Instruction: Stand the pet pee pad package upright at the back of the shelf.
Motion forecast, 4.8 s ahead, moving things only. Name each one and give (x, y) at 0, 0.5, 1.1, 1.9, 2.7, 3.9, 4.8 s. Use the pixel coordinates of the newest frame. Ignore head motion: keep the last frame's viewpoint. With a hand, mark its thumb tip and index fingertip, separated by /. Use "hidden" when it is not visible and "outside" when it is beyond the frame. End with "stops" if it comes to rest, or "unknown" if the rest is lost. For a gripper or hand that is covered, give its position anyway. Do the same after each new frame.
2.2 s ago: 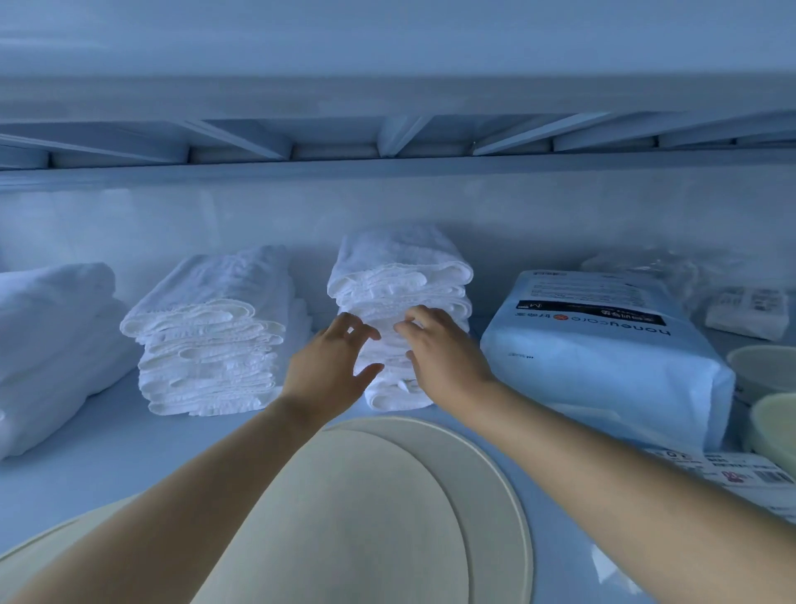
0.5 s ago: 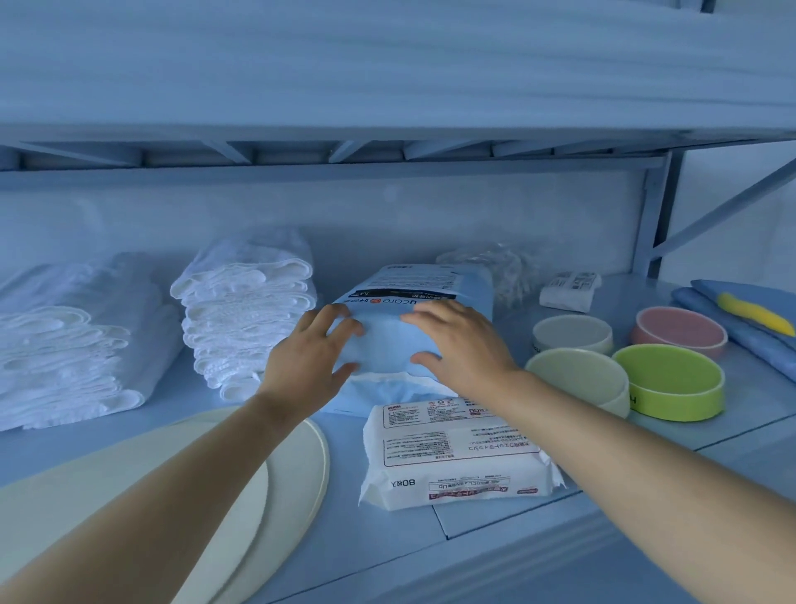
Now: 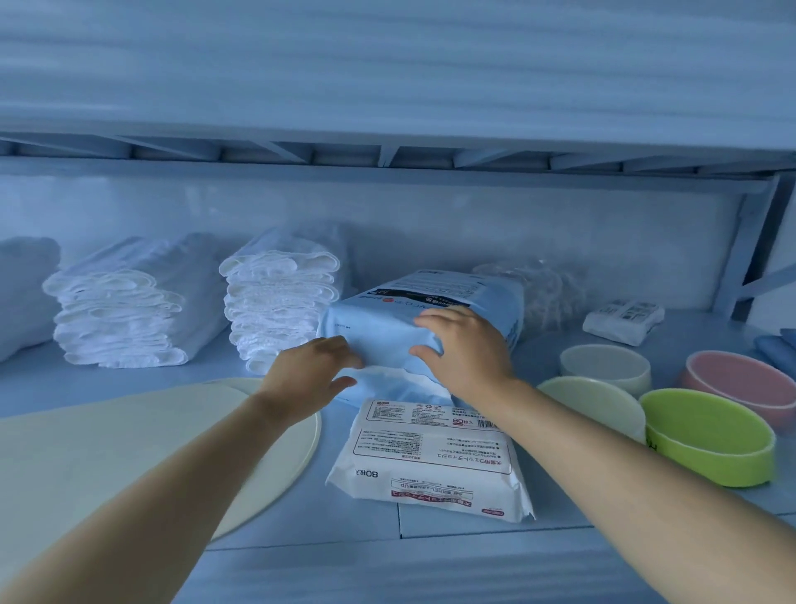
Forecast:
blue honeycare pee pad package: (420, 330) (412, 324) (409, 299) (429, 272) (433, 283) (431, 290) (434, 271)
left hand: (354, 371)/(363, 359) (347, 355)/(341, 356) (356, 275)/(353, 281) (386, 313)/(382, 258) (371, 257)/(384, 231) (398, 280)/(399, 216) (389, 361)/(395, 314)
right hand: (409, 341)/(411, 311) (410, 364)/(410, 321) (450, 294)/(428, 288) (442, 305)/(450, 262) (469, 258)/(471, 234) (456, 268)/(461, 200) (442, 344)/(437, 309)

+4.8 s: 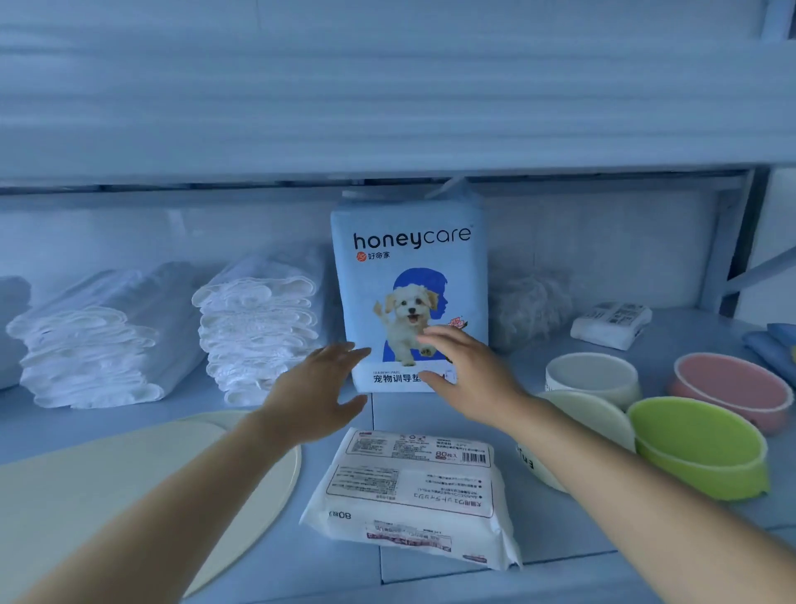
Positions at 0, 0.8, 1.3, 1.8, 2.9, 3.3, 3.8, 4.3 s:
smaller beige oval mat: (81, 504) (81, 504) (81, 504) (81, 504) (48, 567) (117, 537) (114, 540) (125, 533)
larger beige oval mat: (118, 504) (118, 504) (118, 504) (118, 504) (41, 570) (110, 542) (117, 549) (139, 540)
left hand: (366, 390)/(371, 339) (62, 602)/(88, 556) outside (12, 480)/(35, 476) (65, 434)/(39, 454) (138, 416)/(116, 426) (104, 432)/(120, 419) (107, 425)/(130, 418)
right hand: (420, 369)/(414, 331) (129, 562)/(129, 520) (2, 582)/(22, 557) (77, 485)/(90, 467) (152, 414)/(169, 422) (206, 403)/(222, 410) (202, 417)/(215, 414) (220, 414)/(228, 405)

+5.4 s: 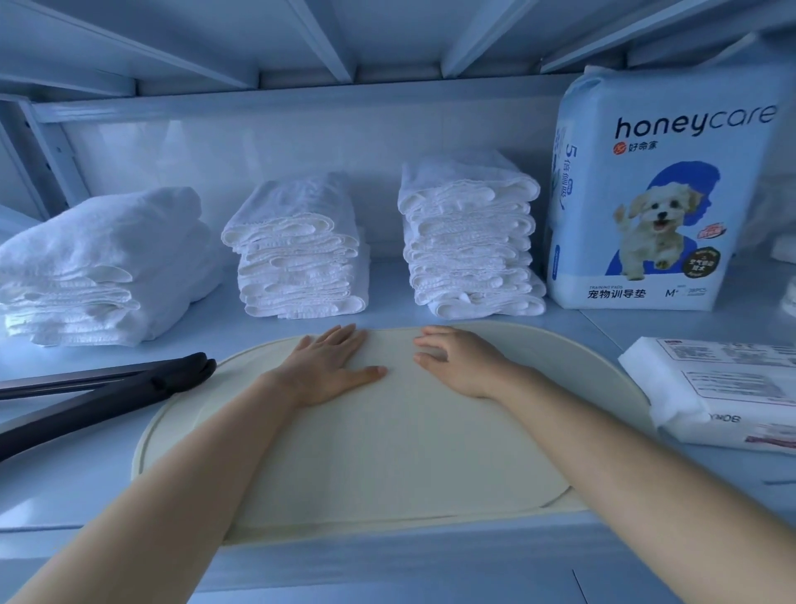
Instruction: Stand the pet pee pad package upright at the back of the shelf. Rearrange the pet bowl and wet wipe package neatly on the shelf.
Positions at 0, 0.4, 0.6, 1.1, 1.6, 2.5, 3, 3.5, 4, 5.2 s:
smaller beige oval mat: (379, 423) (360, 407) stops
larger beige oval mat: (396, 430) (372, 411) stops
white wet wipe pack with red label: (719, 390) (719, 390) (719, 390) (719, 390) outside outside outside (756, 346) (753, 369) (758, 367)
left hand: (389, 371)/(365, 328) (440, 363)/(426, 333) (532, 371)/(525, 338) (785, 416)/(755, 369) (785, 462)/(781, 386) outside outside (737, 336)/(750, 284) outside/(784, 338) outside
right hand: (414, 354)/(412, 337) (480, 333)/(472, 316) (556, 339)/(540, 319) outside/(777, 381) outside outside outside outside outside outside

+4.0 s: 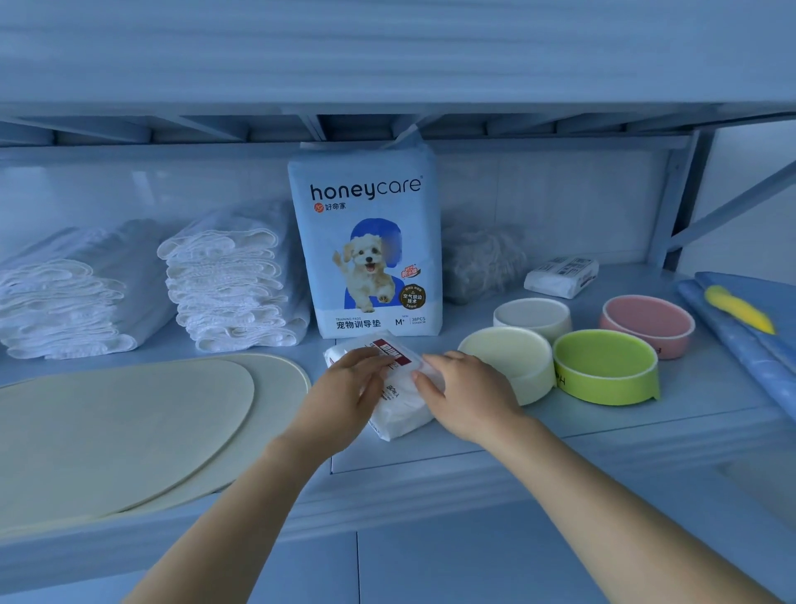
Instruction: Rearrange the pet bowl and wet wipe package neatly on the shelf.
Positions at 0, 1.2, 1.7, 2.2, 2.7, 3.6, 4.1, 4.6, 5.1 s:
white wet wipe pack with red label: (388, 382) (382, 380) (382, 380) (368, 383) stops
cream pet bowl with paw print: (507, 362) (507, 362) (507, 362) (507, 362) (498, 364) (506, 344) (502, 342) (502, 355) (496, 348)
left hand: (380, 372)/(394, 356) (374, 406)/(390, 373) (387, 412)/(393, 385) (484, 391)/(492, 365) (539, 402)/(530, 360) (535, 353)/(514, 317) (506, 343)/(506, 311) (486, 310)/(516, 300) (481, 306)/(506, 278)
right hand: (416, 367)/(424, 361) (401, 411)/(407, 375) (396, 419)/(418, 380) (524, 378)/(522, 358) (541, 384)/(539, 357) (540, 348)/(527, 308) (529, 350)/(527, 319) (542, 346)/(531, 316) (536, 373)/(528, 352)

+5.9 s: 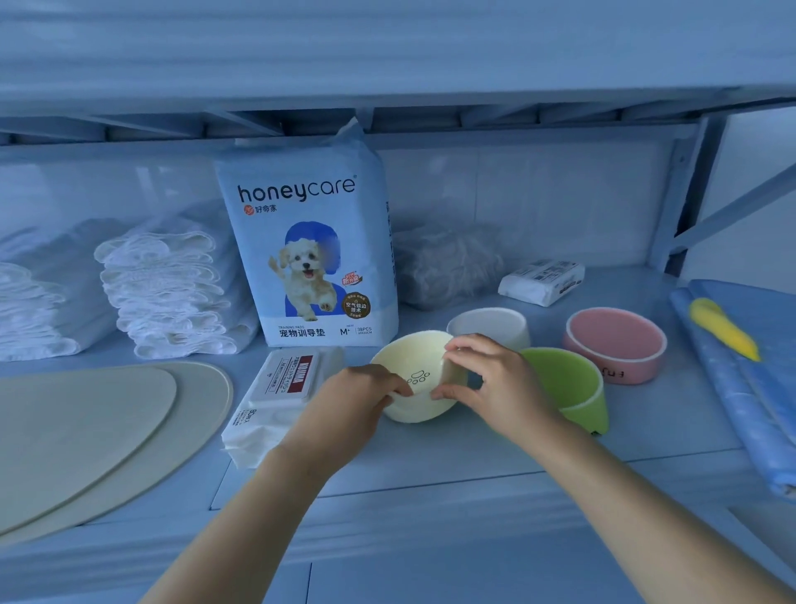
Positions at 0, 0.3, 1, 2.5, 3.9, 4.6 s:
cream pet bowl with paw print: (418, 376) (409, 393) (406, 397) (413, 393) stops
lime green pet bowl: (566, 390) (566, 390) (566, 390) (539, 391) (544, 366) (537, 389)
left hand: (385, 389)/(409, 384) (392, 409)/(405, 401) (382, 431)/(387, 397) (575, 441)/(559, 397) (575, 353)/(568, 330) (569, 328)/(567, 336)
right hand: (428, 392)/(447, 367) (423, 416)/(437, 389) (428, 423)/(435, 394) (579, 417)/(575, 381) (608, 381)/(596, 349) (637, 379)/(598, 354)

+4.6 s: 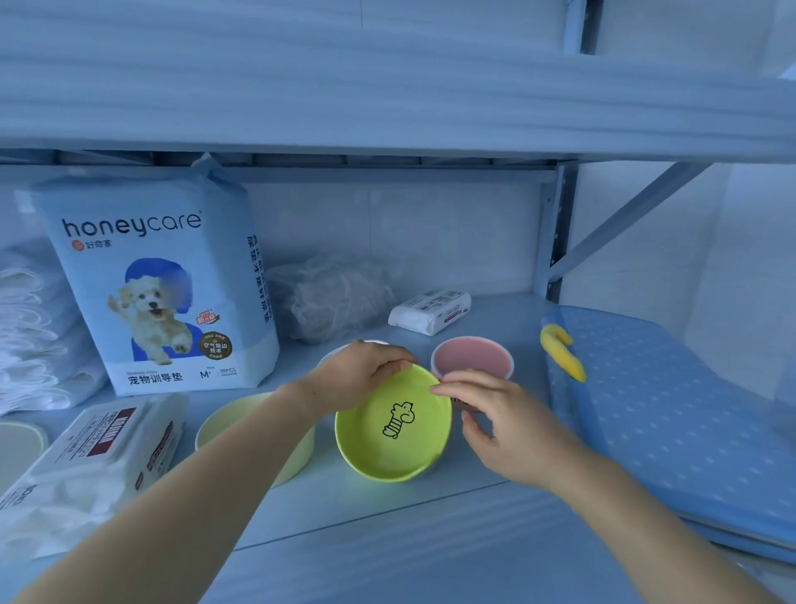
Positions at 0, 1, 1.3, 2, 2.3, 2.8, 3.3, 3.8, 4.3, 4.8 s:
white pet bowl: (352, 354) (352, 354) (352, 354) (352, 354) (352, 354) (352, 354) (360, 372) (363, 363) (365, 350) (358, 331)
left hand: (409, 362)/(415, 369) (388, 409)/(396, 433) (408, 438)/(403, 446) (409, 434)/(405, 436) (382, 355)/(386, 351) (344, 317)/(351, 307) (360, 357)/(366, 336) (358, 375)/(364, 350) (362, 355)/(366, 337) (355, 324)/(355, 314)
right hand: (459, 410)/(426, 388) (417, 457)/(423, 420) (420, 459)/(423, 420) (417, 434)/(418, 408) (401, 360)/(400, 341) (375, 310)/(369, 297) (377, 370)/(366, 341) (368, 355)/(369, 350) (375, 332)/(370, 335) (375, 346)/(372, 316)

